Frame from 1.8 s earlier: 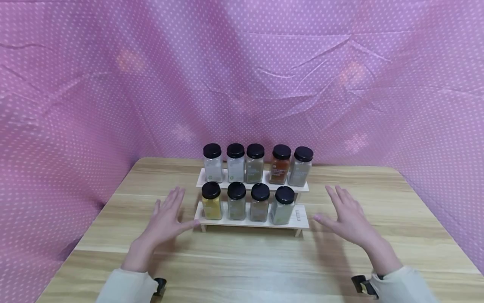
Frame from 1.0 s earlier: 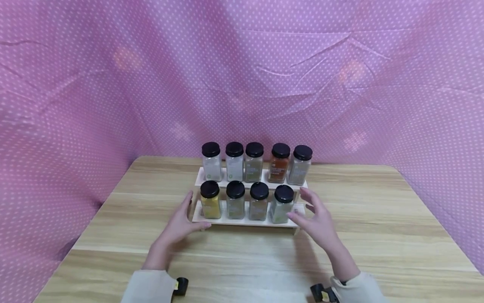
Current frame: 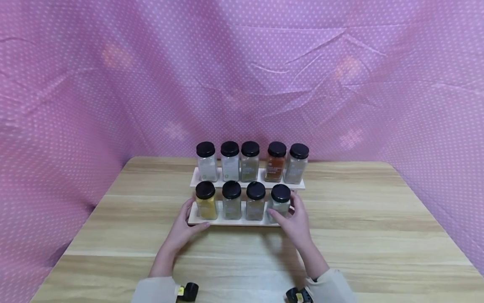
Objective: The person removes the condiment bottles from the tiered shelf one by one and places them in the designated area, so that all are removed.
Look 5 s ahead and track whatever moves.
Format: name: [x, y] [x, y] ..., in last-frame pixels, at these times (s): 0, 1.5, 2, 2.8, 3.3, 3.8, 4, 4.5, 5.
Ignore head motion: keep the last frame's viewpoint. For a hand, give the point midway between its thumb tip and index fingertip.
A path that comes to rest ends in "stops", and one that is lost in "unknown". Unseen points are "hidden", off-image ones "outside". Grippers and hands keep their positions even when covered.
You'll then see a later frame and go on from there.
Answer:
black-lidded jar of pale green spice: [279, 204] [281, 206] [291, 212] [325, 208] [326, 197] [318, 187] [313, 185] [310, 182] [310, 179]
right hand: [273, 200] [276, 204] [286, 209] [320, 206] [321, 196] [312, 186] [308, 184] [306, 180] [305, 178]

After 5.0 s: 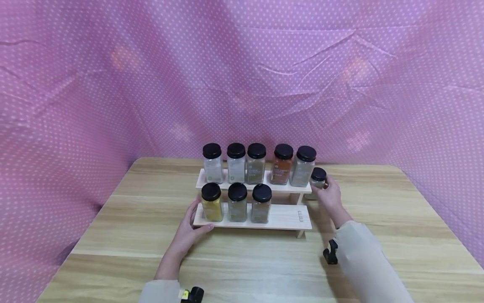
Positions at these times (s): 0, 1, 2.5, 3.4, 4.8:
right hand: [311, 181] [311, 180] [323, 197] [292, 208] [255, 202]

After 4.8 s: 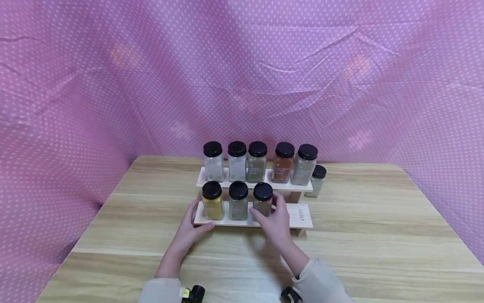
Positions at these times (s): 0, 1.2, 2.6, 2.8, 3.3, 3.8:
black-lidded jar of brown spice: [262, 202] [280, 211] [342, 217] [345, 213] [348, 205] [345, 195]
right hand: [256, 200] [273, 210] [335, 217] [338, 213] [341, 203] [339, 193]

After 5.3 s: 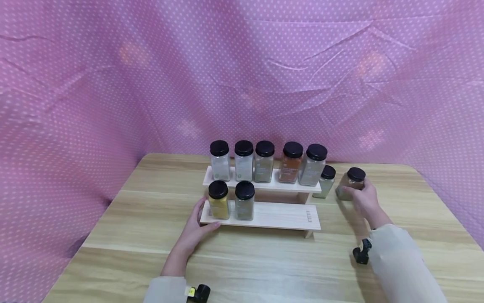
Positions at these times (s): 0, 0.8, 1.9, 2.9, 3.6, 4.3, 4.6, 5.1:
right hand: [344, 183] [349, 181] [352, 194] [307, 209] [271, 210] [245, 205] [241, 202] [239, 200]

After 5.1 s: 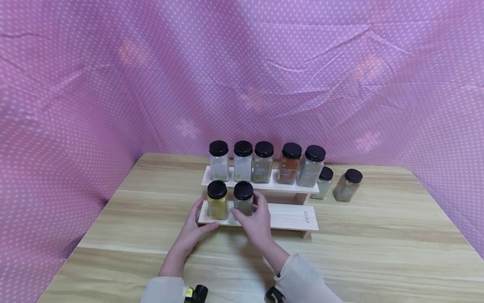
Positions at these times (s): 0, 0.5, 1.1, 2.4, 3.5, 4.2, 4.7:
black-lidded jar of gray spice: [243, 200] [244, 203] [255, 210] [320, 222] [366, 221] [379, 209] [379, 198]
right hand: [238, 200] [238, 202] [246, 210] [311, 221] [360, 223] [373, 209] [373, 198]

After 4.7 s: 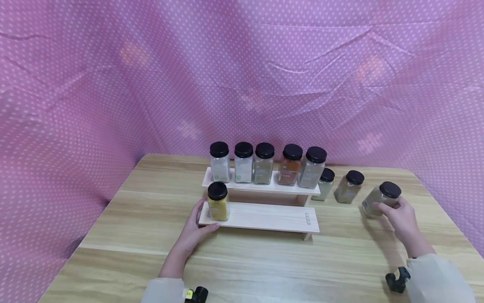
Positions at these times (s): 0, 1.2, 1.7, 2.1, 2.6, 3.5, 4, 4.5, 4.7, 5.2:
right hand: [375, 200] [372, 192] [372, 192] [371, 190] [379, 192] [383, 206] [369, 210] [345, 215] [337, 217] [317, 218]

